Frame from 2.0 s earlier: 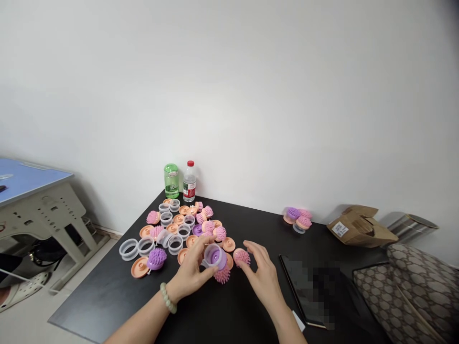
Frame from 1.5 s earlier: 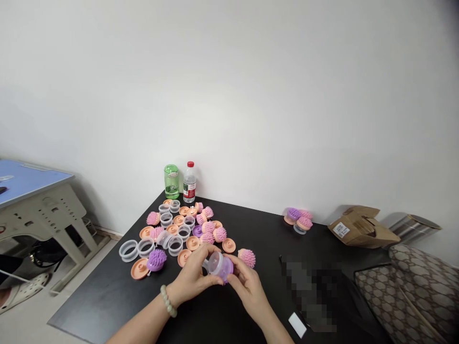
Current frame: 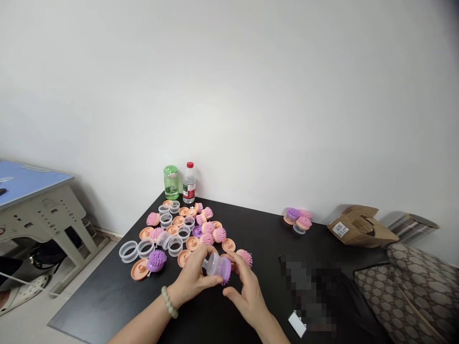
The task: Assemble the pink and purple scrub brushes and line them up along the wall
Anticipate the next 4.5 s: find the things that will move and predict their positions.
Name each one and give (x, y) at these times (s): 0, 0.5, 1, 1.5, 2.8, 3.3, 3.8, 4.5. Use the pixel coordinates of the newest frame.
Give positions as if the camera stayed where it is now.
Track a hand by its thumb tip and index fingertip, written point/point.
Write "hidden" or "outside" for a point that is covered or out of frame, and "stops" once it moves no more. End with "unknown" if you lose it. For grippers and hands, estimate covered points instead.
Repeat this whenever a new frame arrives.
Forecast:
clear plastic brush cup: (214, 265) (214, 265) (217, 265) (212, 294) (210, 283) stops
purple round lid: (225, 269) (226, 270) (228, 278) (237, 295) (234, 287) stops
clear plastic brush cup: (299, 228) (299, 228) (299, 228) (299, 228) (299, 228) (288, 228) (281, 227) (213, 264)
pink brush head: (304, 222) (304, 222) (304, 222) (304, 222) (304, 222) (292, 221) (284, 220) (225, 259)
left hand: (224, 280)/(218, 258) (225, 279)/(217, 258) (223, 276)/(216, 257) (216, 322)/(224, 289) (216, 263)/(217, 254) (213, 258)/(217, 252) (212, 261)/(218, 254) (225, 276)/(218, 254)
right hand: (223, 291)/(226, 253) (219, 283)/(225, 253) (228, 273)/(227, 256) (237, 288)/(235, 295) (259, 240)/(258, 234) unknown

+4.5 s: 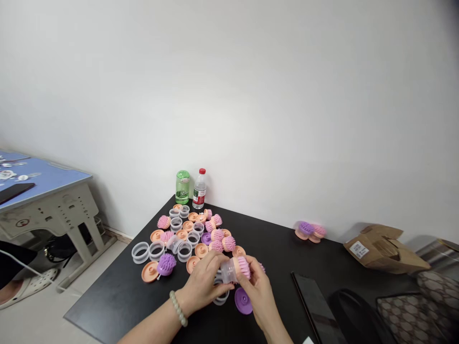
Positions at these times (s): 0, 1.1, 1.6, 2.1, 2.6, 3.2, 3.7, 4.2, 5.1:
clear plastic brush cup: (227, 272) (229, 275) (228, 274) (226, 280) (218, 256) (220, 258) (230, 274) (224, 266) (226, 270)
pink brush head: (242, 269) (244, 273) (243, 275) (241, 287) (259, 273) (263, 290) (261, 289) (259, 289) (264, 283)
left hand: (236, 287)/(230, 263) (231, 286)/(230, 269) (230, 283)/(229, 266) (228, 268)/(223, 279) (214, 248)/(217, 258) (224, 262)/(220, 251) (232, 286)/(231, 262) (223, 269)/(225, 255) (229, 283)/(229, 254)
right hand: (236, 268)/(235, 257) (237, 277)/(237, 257) (233, 284)/(233, 263) (236, 286)/(232, 280) (253, 275)/(254, 260) (264, 298)/(256, 282) (234, 297)/(237, 265) (274, 264)/(273, 259) (263, 280)/(257, 277)

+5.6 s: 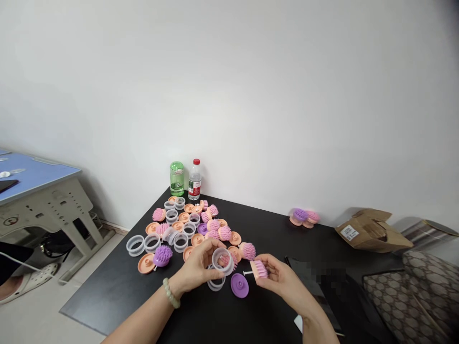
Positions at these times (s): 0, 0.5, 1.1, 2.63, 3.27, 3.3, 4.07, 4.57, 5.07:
clear plastic brush cup: (222, 262) (230, 290) (231, 299) (228, 293) (227, 300) stops
orange round lid: (173, 199) (173, 199) (173, 199) (173, 199) (173, 199) (173, 199) (179, 210) (183, 217) (203, 310)
left hand: (229, 278)/(225, 251) (235, 321)/(236, 283) (233, 318)/(240, 297) (235, 316)/(236, 285) (197, 220)/(199, 216) (191, 213)/(193, 212) (178, 194)/(175, 193) (187, 217)/(187, 216) (198, 311)/(207, 306)

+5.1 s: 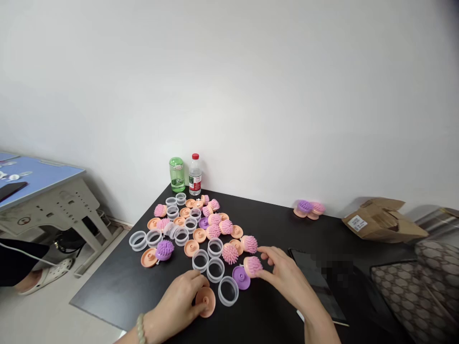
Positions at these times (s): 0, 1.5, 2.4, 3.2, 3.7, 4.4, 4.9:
clear plastic brush cup: (228, 290) (232, 287) (222, 305) (219, 288) stops
orange round lid: (205, 301) (218, 290) (185, 280) (179, 270) stops
purple brush head: (305, 206) (305, 206) (305, 206) (305, 206) (299, 205) (234, 255) (245, 251)
clear plastic brush cup: (302, 210) (302, 210) (302, 210) hidden hidden (221, 258) (233, 252)
orange round lid: (300, 213) (300, 213) (300, 213) hidden hidden (214, 260) (225, 253)
left hand: (200, 303)/(208, 297) (228, 305)/(224, 277) (183, 291)/(193, 278) unknown
right hand: (257, 270)/(254, 255) (234, 301)/(226, 270) (231, 316)/(218, 291) (275, 202)/(278, 195) (293, 205)/(298, 202) (225, 265)/(227, 249) (235, 252)/(237, 246)

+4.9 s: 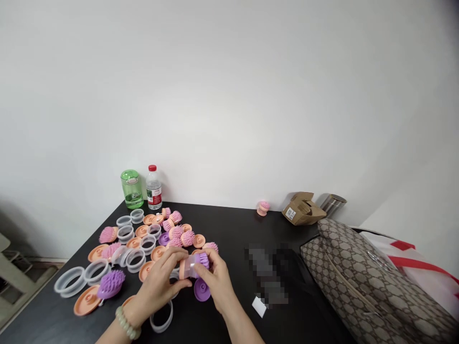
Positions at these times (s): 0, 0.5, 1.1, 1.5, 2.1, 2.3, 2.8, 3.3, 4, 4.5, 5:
purple brush head: (202, 262) (198, 266) (199, 263) (199, 263) (198, 267) (199, 268) (221, 252) (210, 257) (189, 278) (192, 274) (193, 276)
clear plastic brush cup: (190, 267) (185, 268) (187, 264) (187, 266) (185, 268) (184, 268) (207, 250) (196, 256) (173, 283) (176, 281) (177, 282)
orange round lid: (183, 269) (178, 270) (178, 266) (178, 268) (175, 268) (174, 268) (189, 325) (180, 321) stops
left hand: (193, 281)/(190, 259) (188, 284)/(185, 261) (187, 277)/(184, 256) (186, 279)/(184, 259) (183, 271)/(183, 259) (181, 266)/(182, 261) outside/(203, 318) (195, 302)/(192, 283) (192, 293)/(180, 275) (189, 289)/(181, 274) (191, 289)/(182, 274)
right hand: (193, 265)/(196, 259) (187, 277)/(193, 259) (188, 275)/(194, 256) (189, 275)/(194, 253) (184, 286)/(193, 257) (189, 285)/(196, 256) (213, 255)/(218, 245) (202, 263)/(208, 248) (183, 300)/(189, 259) (184, 294)/(191, 255) (182, 291)/(189, 260)

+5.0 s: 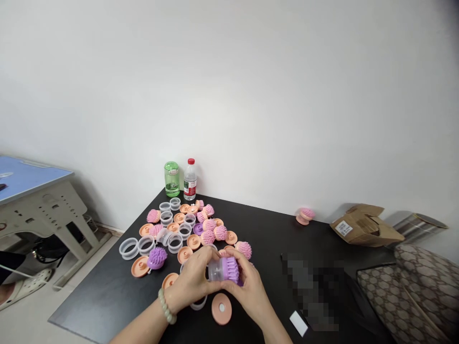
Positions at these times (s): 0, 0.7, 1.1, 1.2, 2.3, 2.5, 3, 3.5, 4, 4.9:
pink brush head: (247, 272) (247, 272) (247, 272) (247, 272) (246, 246) stops
purple brush head: (230, 269) (228, 310) (257, 314) (254, 324) (234, 268) (237, 269) (237, 269) (237, 269) (237, 269) hidden
clear plastic brush cup: (215, 270) (201, 287) (206, 291) (208, 323) (212, 280) stops
orange round lid: (222, 308) (222, 308) (222, 308) (222, 308) (221, 265) (221, 265) (221, 265) (221, 265) (221, 265) hidden
assembled pink scrub brush: (305, 216) (305, 216) (305, 216) (305, 216) (305, 216) (305, 216) (305, 216) (297, 213) (237, 235) (231, 262)
left hand: (226, 280)/(218, 264) (209, 267)/(215, 278) (205, 336)/(220, 289) outside/(223, 322) (211, 301)/(221, 267) (221, 296)/(228, 268) (234, 284)/(241, 273) (222, 266)/(231, 262) (222, 267)/(218, 240) (227, 279)/(221, 254)
right hand: (218, 280)/(224, 253) (228, 320)/(219, 327) (261, 331)/(249, 305) (259, 343)/(247, 314) (233, 284)/(229, 252) (246, 281)/(244, 257) (288, 220)/(295, 212) (295, 208)/(300, 208) (232, 237)/(238, 226) (230, 264)/(231, 256)

